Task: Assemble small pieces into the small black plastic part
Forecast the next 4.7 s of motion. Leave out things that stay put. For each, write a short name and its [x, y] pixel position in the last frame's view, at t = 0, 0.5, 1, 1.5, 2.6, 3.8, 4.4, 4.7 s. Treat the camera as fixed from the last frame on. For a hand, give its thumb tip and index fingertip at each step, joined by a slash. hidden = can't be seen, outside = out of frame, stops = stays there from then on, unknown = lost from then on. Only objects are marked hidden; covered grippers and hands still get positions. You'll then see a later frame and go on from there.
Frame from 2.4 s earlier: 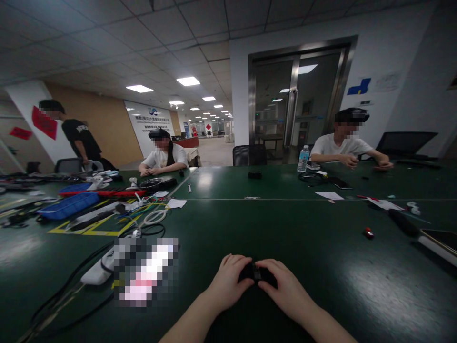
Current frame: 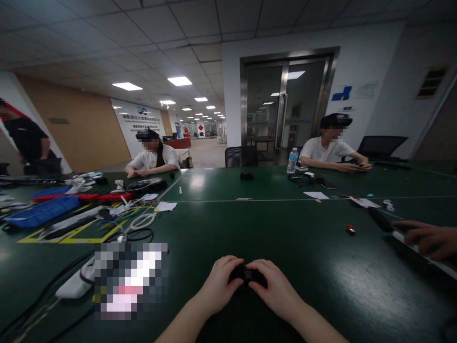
left hand: [238, 280]/[244, 262] [237, 282]/[244, 263] [238, 283]/[244, 262] [237, 284]/[244, 264] [238, 283]/[245, 265] [238, 284]/[247, 267] [241, 290]/[246, 262] [238, 287]/[246, 266]

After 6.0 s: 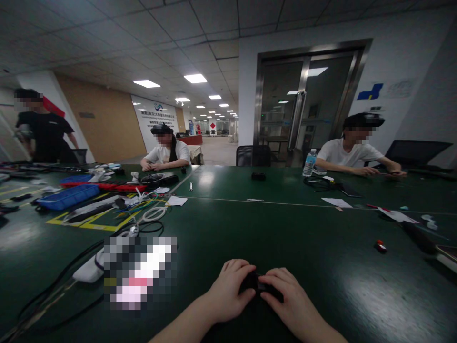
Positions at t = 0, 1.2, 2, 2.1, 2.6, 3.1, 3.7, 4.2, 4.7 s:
small metallic insert piece: [261, 284] [262, 279] [294, 254] [295, 251] [303, 247] [304, 248] [304, 247] [291, 254] [279, 261]
right hand: [265, 294]/[257, 282] [268, 287]/[260, 279] [295, 261]/[292, 248] [297, 261]/[294, 248] [308, 253]/[302, 244] [310, 249]/[304, 244] [308, 250]/[304, 244] [296, 257]/[291, 250] [283, 266]/[279, 255]

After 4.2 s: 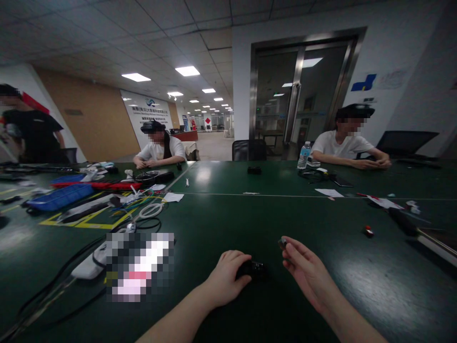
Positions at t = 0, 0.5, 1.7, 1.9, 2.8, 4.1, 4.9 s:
small metallic insert piece: [283, 242] [272, 249] [257, 269] [256, 271] [257, 270] [256, 268] [255, 267]
right hand: [287, 244]/[284, 238] [275, 253]/[272, 244] [260, 276]/[254, 265] [259, 279]/[253, 269] [260, 282]/[252, 264] [262, 279]/[257, 259] [262, 277]/[257, 261]

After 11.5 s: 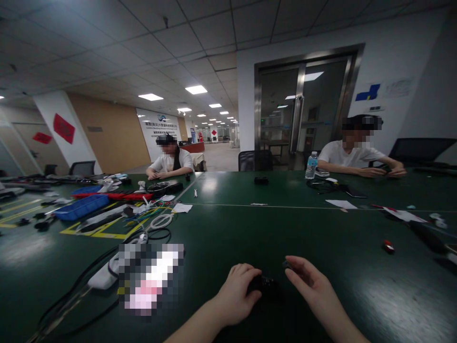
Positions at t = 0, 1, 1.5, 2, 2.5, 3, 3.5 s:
small metallic insert piece: [286, 264] [306, 253] [308, 252] [303, 254] [286, 261] [268, 283] [265, 287]
right hand: [287, 270]/[283, 258] [309, 252]/[304, 249] [311, 249]/[305, 251] [306, 254]/[303, 253] [288, 265]/[287, 256] [272, 289]/[267, 276] [270, 294]/[263, 285]

